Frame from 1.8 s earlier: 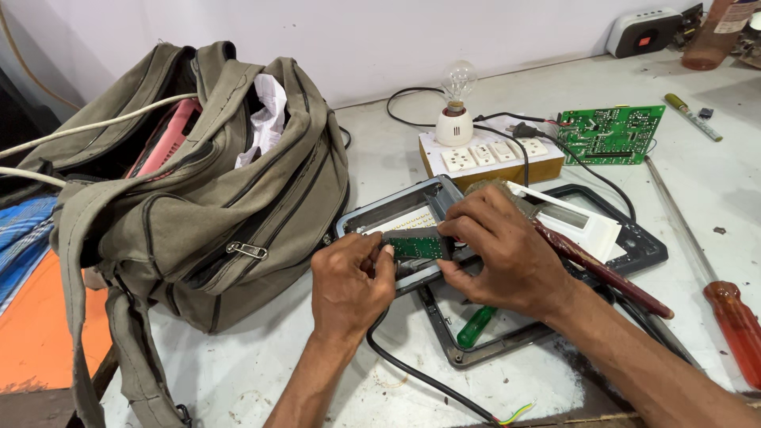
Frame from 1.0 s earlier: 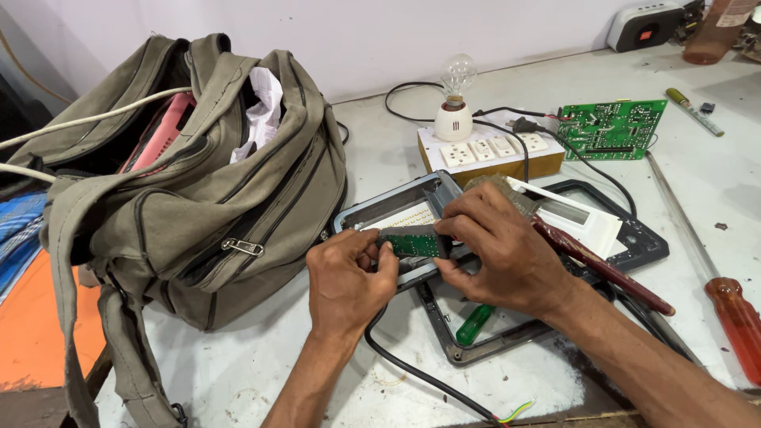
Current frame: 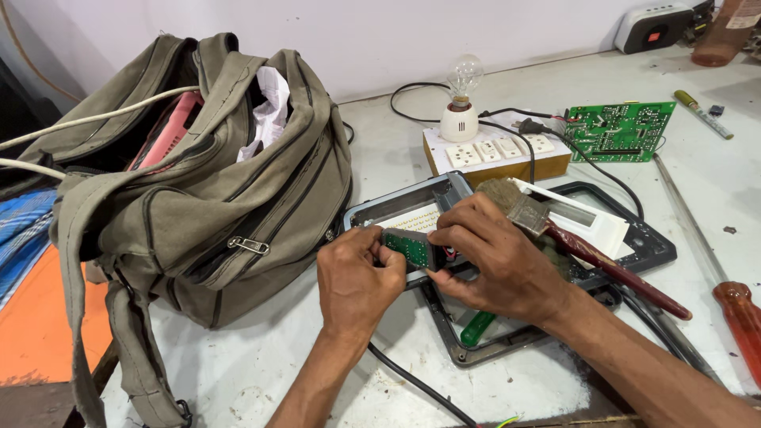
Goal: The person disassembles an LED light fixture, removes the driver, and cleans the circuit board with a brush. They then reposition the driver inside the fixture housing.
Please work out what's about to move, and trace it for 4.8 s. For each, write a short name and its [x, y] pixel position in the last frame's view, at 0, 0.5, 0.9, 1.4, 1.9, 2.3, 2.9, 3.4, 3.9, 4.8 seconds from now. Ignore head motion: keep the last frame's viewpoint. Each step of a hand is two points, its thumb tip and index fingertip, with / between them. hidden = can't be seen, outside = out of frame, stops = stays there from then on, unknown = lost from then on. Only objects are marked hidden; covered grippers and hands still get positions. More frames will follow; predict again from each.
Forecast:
small green LED driver board: [408, 247] [412, 244] [421, 236] [432, 231] [431, 229] [430, 232] [420, 228] [420, 225] [420, 228] [407, 219]
left hand: [382, 248]/[383, 225] [379, 247]/[384, 223] [392, 248]/[388, 235] [388, 246]/[397, 237] [373, 242]/[387, 218] [409, 267]/[399, 217] [405, 256]/[393, 217] [410, 255]/[396, 218] [413, 258]/[400, 222] [399, 244]/[384, 213]
right hand: [435, 278]/[436, 240] [438, 269]/[438, 235] [450, 253]/[445, 217] [464, 241]/[451, 203] [462, 239]/[449, 203] [461, 239]/[447, 202] [449, 244]/[439, 200] [435, 253]/[424, 236] [434, 251]/[433, 241] [453, 226]/[455, 217]

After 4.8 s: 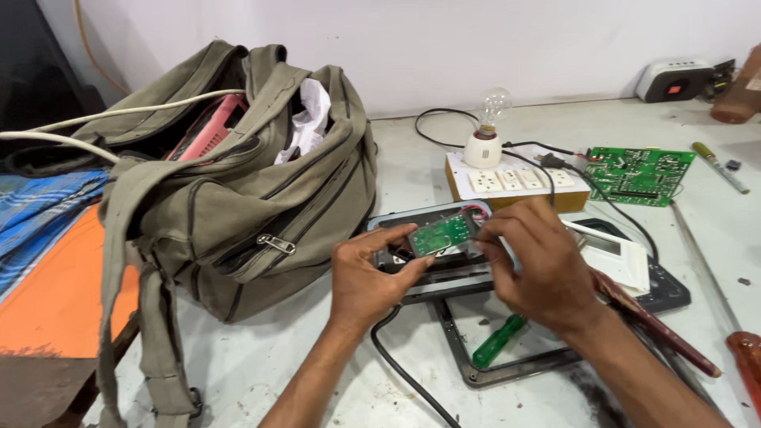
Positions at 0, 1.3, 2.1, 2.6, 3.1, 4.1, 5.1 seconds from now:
small green LED driver board: [439, 235] [445, 239] [453, 245] [461, 249] [458, 246] [450, 240] [446, 256]
left hand: [427, 259]/[416, 227] [432, 266]/[420, 232] [441, 275]/[430, 238] [453, 284]/[442, 252] [449, 278]/[438, 245] [433, 270]/[423, 230] [409, 267]/[424, 250]
right hand: [483, 247]/[487, 238] [480, 252]/[478, 219] [487, 244]/[483, 219] [484, 240]/[486, 226] [492, 232]/[486, 222] [495, 230]/[481, 214] [478, 267]/[457, 241]

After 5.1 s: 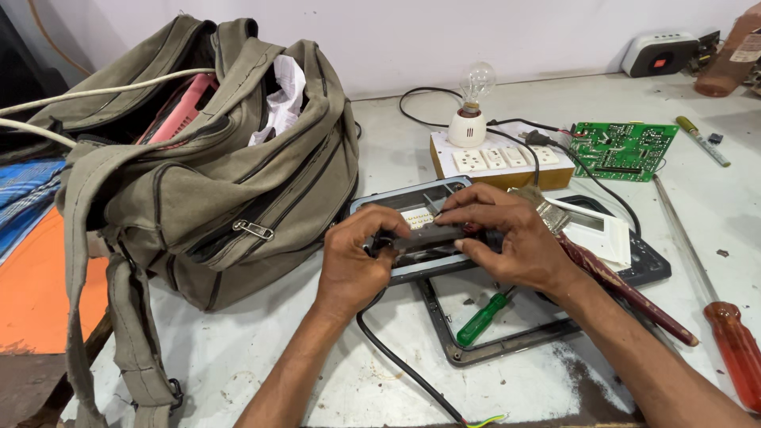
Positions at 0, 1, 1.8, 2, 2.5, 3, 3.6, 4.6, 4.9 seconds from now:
left hand: [391, 251]/[405, 232] [408, 245]/[407, 224] [423, 254]/[412, 224] [425, 262]/[412, 229] [428, 262]/[418, 221] [413, 254]/[396, 181] [404, 243]/[392, 190] stops
right hand: [460, 249]/[438, 222] [453, 235]/[444, 217] [446, 249]/[440, 233] [447, 257]/[430, 211] [448, 252]/[433, 218] [445, 250]/[435, 212] [448, 250]/[444, 234] [448, 252]/[449, 232] [448, 254]/[448, 239]

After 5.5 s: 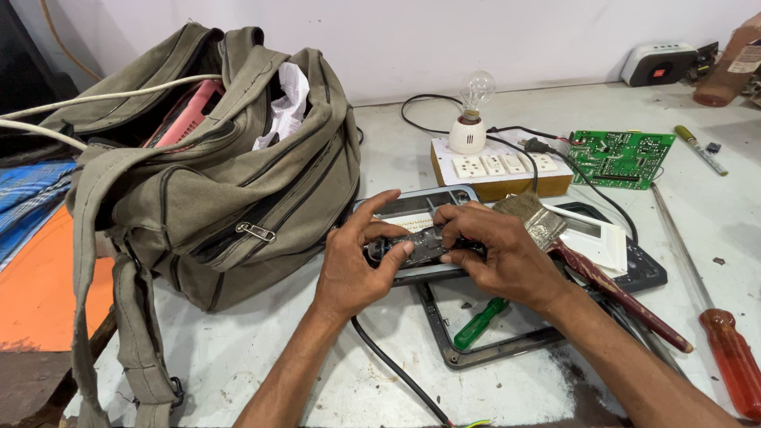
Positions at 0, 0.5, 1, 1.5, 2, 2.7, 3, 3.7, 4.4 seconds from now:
small green LED driver board: [423, 245] [421, 243] [423, 238] [426, 229] [394, 205] [415, 226] [426, 241] [442, 259] [442, 259]
grey metal driver bracket: [438, 202] [438, 202] [438, 202] [438, 202] [447, 216] [458, 220] [437, 215] [440, 213] [444, 216]
left hand: [412, 249]/[397, 194] [407, 250]/[392, 193] [409, 274]/[397, 192] [410, 245]/[408, 222] [372, 212]/[375, 204] [388, 233]/[391, 222] [398, 247]/[400, 236] [363, 232]/[338, 205] [364, 221]/[354, 211]
right hand: [446, 260]/[456, 245] [445, 259]/[452, 245] [445, 243]/[450, 220] [446, 230]/[446, 210] [460, 208]/[461, 185] [455, 239]/[449, 198] [473, 240]/[440, 212] [472, 235]/[457, 240] [462, 232]/[458, 205]

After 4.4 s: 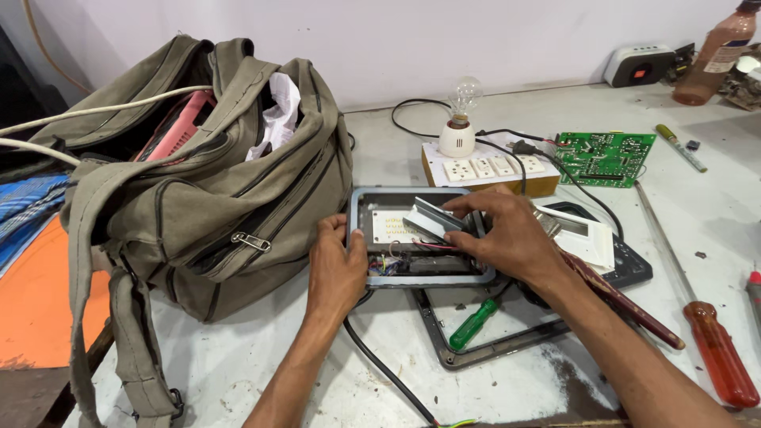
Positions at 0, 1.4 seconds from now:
left hand: [357, 228]/[347, 218] [378, 226]/[354, 210]
right hand: [453, 236]/[449, 210] [564, 181]/[567, 160]

